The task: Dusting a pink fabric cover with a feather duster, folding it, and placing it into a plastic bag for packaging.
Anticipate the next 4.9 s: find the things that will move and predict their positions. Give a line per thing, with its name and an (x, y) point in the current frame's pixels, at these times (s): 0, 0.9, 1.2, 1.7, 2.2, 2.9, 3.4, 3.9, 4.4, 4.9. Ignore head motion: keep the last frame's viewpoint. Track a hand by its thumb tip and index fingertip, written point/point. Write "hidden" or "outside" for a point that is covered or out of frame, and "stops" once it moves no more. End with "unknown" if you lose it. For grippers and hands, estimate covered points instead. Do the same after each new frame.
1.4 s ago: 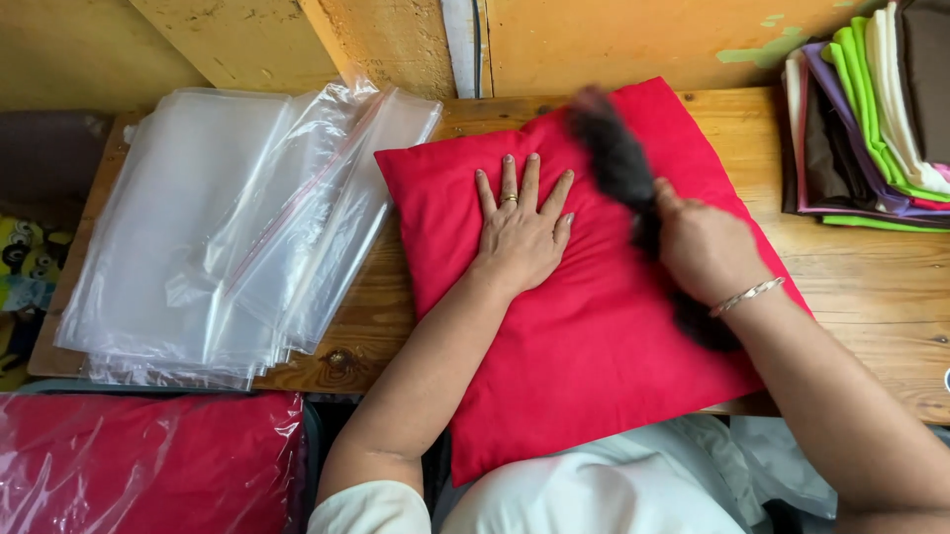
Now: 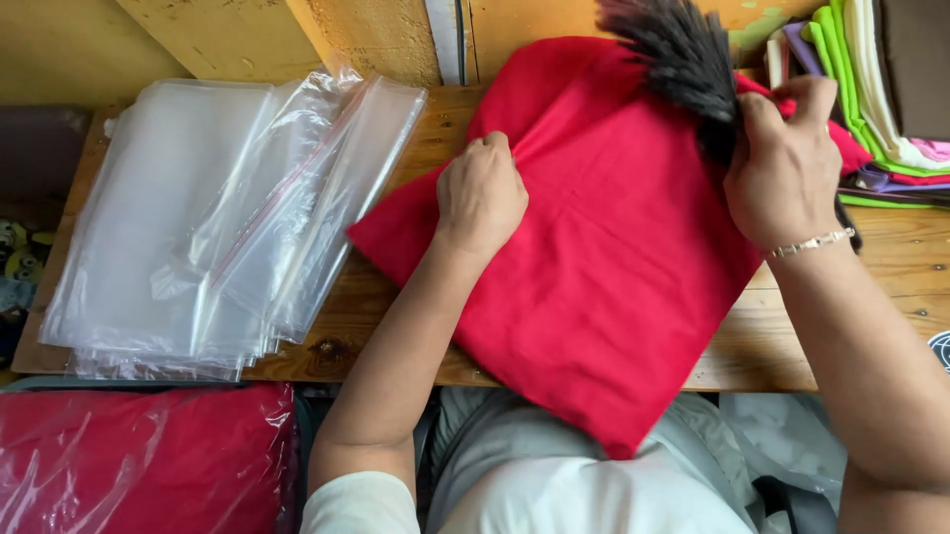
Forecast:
pinkish-red fabric cushion: (601, 237) (571, 252) (569, 252) (567, 253) (566, 251) (563, 253) (560, 247) (557, 247) stops
black feather duster: (715, 111) (601, 274) (761, 208) (698, 230) (618, 262) (718, 217) (707, 202) (594, 232) (681, 213) (679, 184)
left hand: (498, 167)/(498, 163) (570, 210)/(548, 142) (577, 192)/(545, 141) (571, 192)/(539, 142) (561, 200)/(535, 144) (553, 193)/(535, 149) (507, 190)/(518, 189) (589, 180)/(542, 132) (596, 210)/(556, 146) (586, 212)/(539, 141)
right hand: (747, 127)/(744, 109) (622, 312)/(614, 258) (776, 231)/(776, 224) (717, 257)/(717, 227) (644, 291)/(635, 248) (727, 245)/(739, 232) (718, 242)/(719, 207) (616, 271)/(604, 238) (694, 241)/(692, 197) (698, 192)/(703, 186)

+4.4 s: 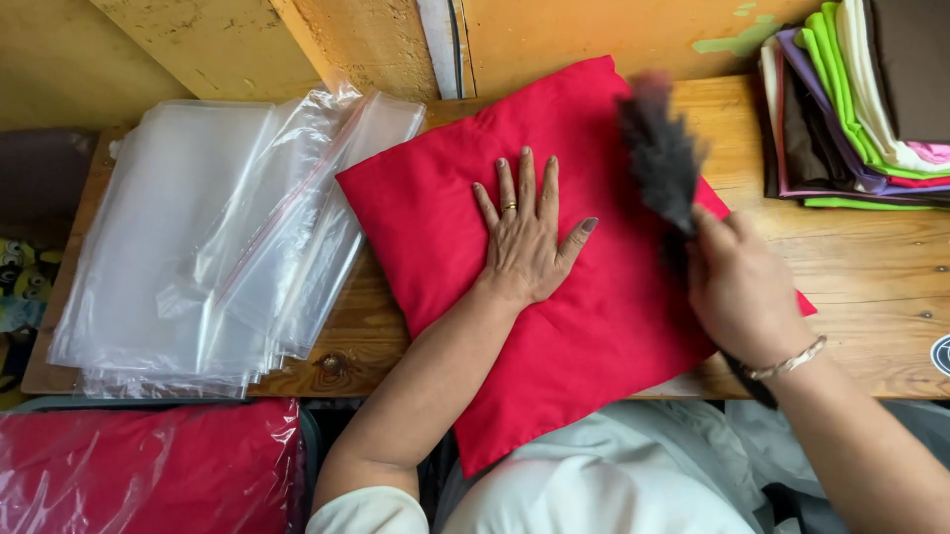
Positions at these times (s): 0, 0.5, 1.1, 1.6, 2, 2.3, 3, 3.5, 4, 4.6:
pinkish-red fabric cushion: (557, 260) (550, 258) (556, 257) (554, 256) (555, 252) (555, 247) (556, 241) (549, 243) (614, 279) (612, 272)
black feather duster: (678, 223) (676, 193) (664, 185) (747, 224) (756, 237) (600, 277) (677, 311) (679, 250) (690, 190) (686, 160)
left hand: (593, 221)/(553, 159) (584, 225)/(535, 155) (574, 223)/(522, 154) (578, 223)/(529, 157) (578, 224)/(529, 155) (573, 225)/(524, 152) (575, 249)/(593, 180) (615, 263)/(572, 201) (641, 357)/(641, 269) (628, 363)/(632, 264)
right hand: (692, 250)/(689, 206) (694, 200)/(700, 195) (677, 207)/(678, 176) (757, 260)/(765, 230) (770, 270)/(775, 227) (647, 325)/(619, 272) (686, 329)/(683, 303) (705, 286)/(696, 248) (719, 200)/(699, 166) (713, 175)/(698, 154)

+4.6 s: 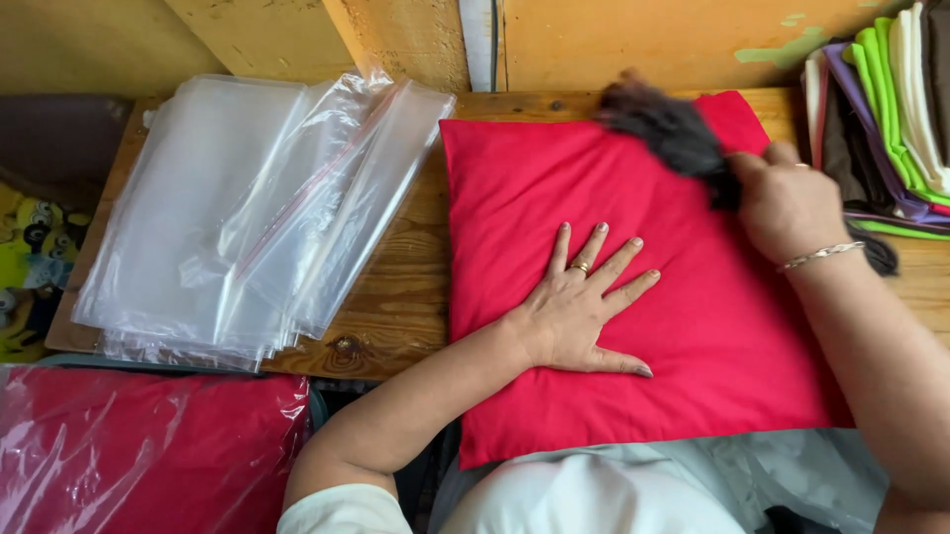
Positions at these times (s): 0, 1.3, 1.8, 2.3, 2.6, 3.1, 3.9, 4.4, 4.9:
pinkish-red fabric cushion: (635, 279) (617, 272) stops
black feather duster: (720, 171) (609, 183) (598, 211) (665, 251) (759, 202) (791, 194) (701, 265) (717, 257) (740, 236)
left hand: (644, 372)/(657, 272) (669, 340)/(692, 282) (666, 346)/(669, 284) (664, 302)/(624, 236) (642, 268)/(599, 216) (607, 228)/(586, 174) (603, 230)/(572, 173) stops
right hand: (747, 188)/(732, 166) (636, 184)/(617, 173) (624, 212)/(617, 212) (691, 264)/(672, 231) (781, 227)/(775, 187) (817, 214)/(809, 168) (726, 291)/(706, 237) (744, 281)/(726, 227) (763, 259)/(755, 208)

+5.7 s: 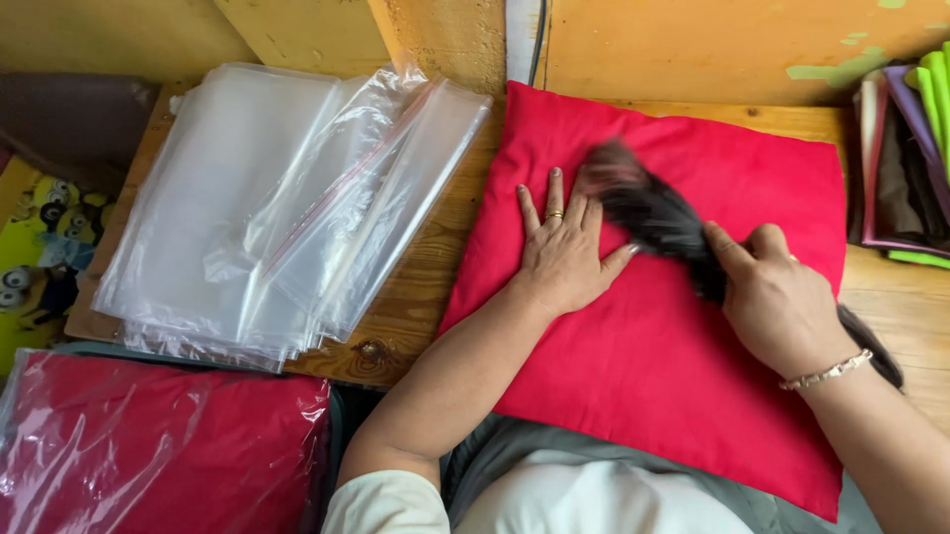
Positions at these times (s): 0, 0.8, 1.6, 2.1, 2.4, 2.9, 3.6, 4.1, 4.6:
pinkish-red fabric cushion: (656, 289) (650, 282) (654, 283) (656, 285) (646, 283) (632, 284) (607, 277) (660, 311) (652, 297)
black feather duster: (704, 260) (645, 203) (775, 271) (786, 269) (744, 284) (783, 207) (738, 401) (693, 295) (657, 295)
left hand: (634, 248)/(596, 194) (644, 252)/(598, 157) (640, 244)/(598, 160) (646, 253)/(617, 169) (650, 255)/(622, 197) (662, 292)/(604, 224) (628, 284)/(621, 246) (701, 380)/(695, 298) (697, 348)/(676, 258)
right hand: (732, 278)/(711, 226) (669, 215)/(655, 174) (802, 291)/(792, 243) (809, 288)/(798, 241) (772, 302)/(761, 251) (756, 233)/(796, 177) (761, 436)/(762, 419) (722, 303)/(690, 264) (684, 305)/(654, 279)

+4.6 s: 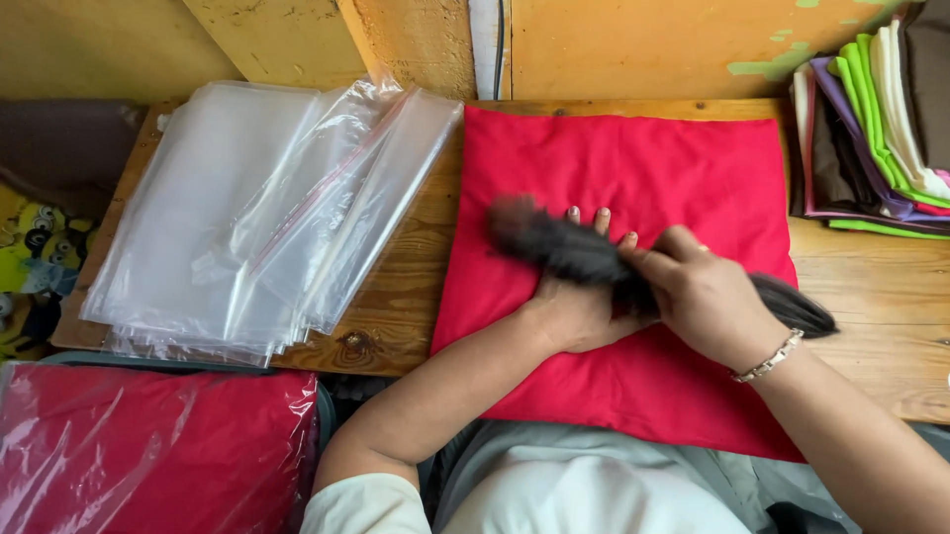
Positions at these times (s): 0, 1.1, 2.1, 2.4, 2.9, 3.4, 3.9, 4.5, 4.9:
pinkish-red fabric cushion: (623, 274) (630, 273) (599, 256) (600, 259) (598, 256) (600, 260) (622, 274) (624, 273) (651, 255)
black feather duster: (626, 270) (581, 249) (716, 208) (741, 196) (814, 210) stops
left hand: (667, 319)/(644, 237) (656, 322)/(636, 252) (644, 286)/(609, 215) (642, 286)/(609, 213) (614, 267)/(606, 213) (641, 283)/(611, 213) (637, 303)/(641, 246) (578, 228)/(515, 151) (563, 181)/(563, 165)
right hand: (653, 280)/(624, 258) (599, 249)/(592, 245) (735, 238)/(727, 199) (766, 212)/(755, 188) (634, 280)/(637, 228) (676, 303)/(723, 230) (663, 322)/(670, 258) (723, 231)/(762, 243) (755, 190)/(770, 179)

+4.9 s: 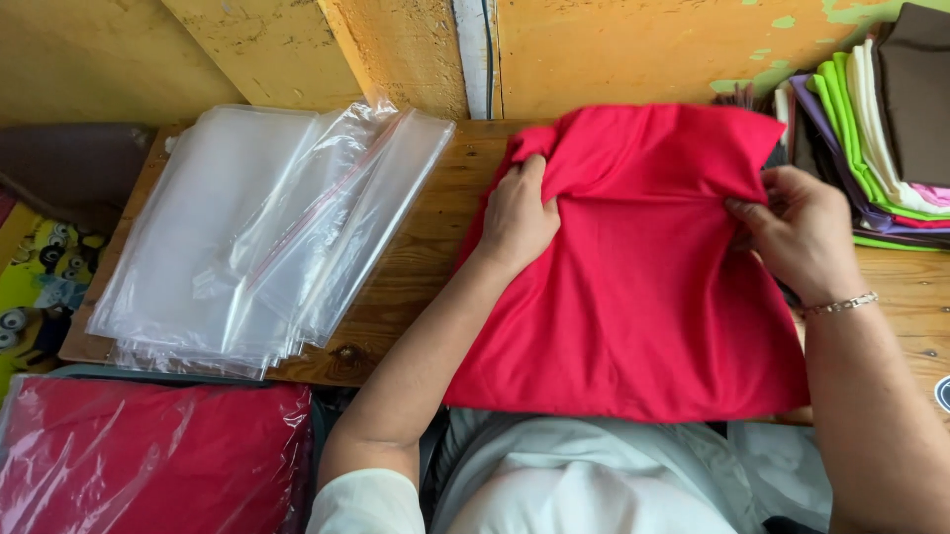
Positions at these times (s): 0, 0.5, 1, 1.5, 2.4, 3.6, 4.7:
pinkish-red fabric cushion: (631, 267) (692, 170) (647, 228) (629, 250) (625, 266) (620, 260) (606, 255)
black feather duster: (778, 160) (778, 160) (793, 250) (870, 176) (750, 218) (777, 200) (626, 203)
left hand: (543, 197)/(542, 182) (538, 257)/(533, 264) (541, 260)/(529, 250) (624, 343)/(619, 270) (652, 318)/(641, 245) (656, 320)/(640, 247) (656, 346)/(640, 242)
right hand: (729, 202)/(742, 191) (837, 223)/(824, 209) (790, 274)/(808, 233) (858, 291)/(881, 241) (803, 256)/(794, 231) (811, 244)/(811, 220) (673, 237)/(654, 209)

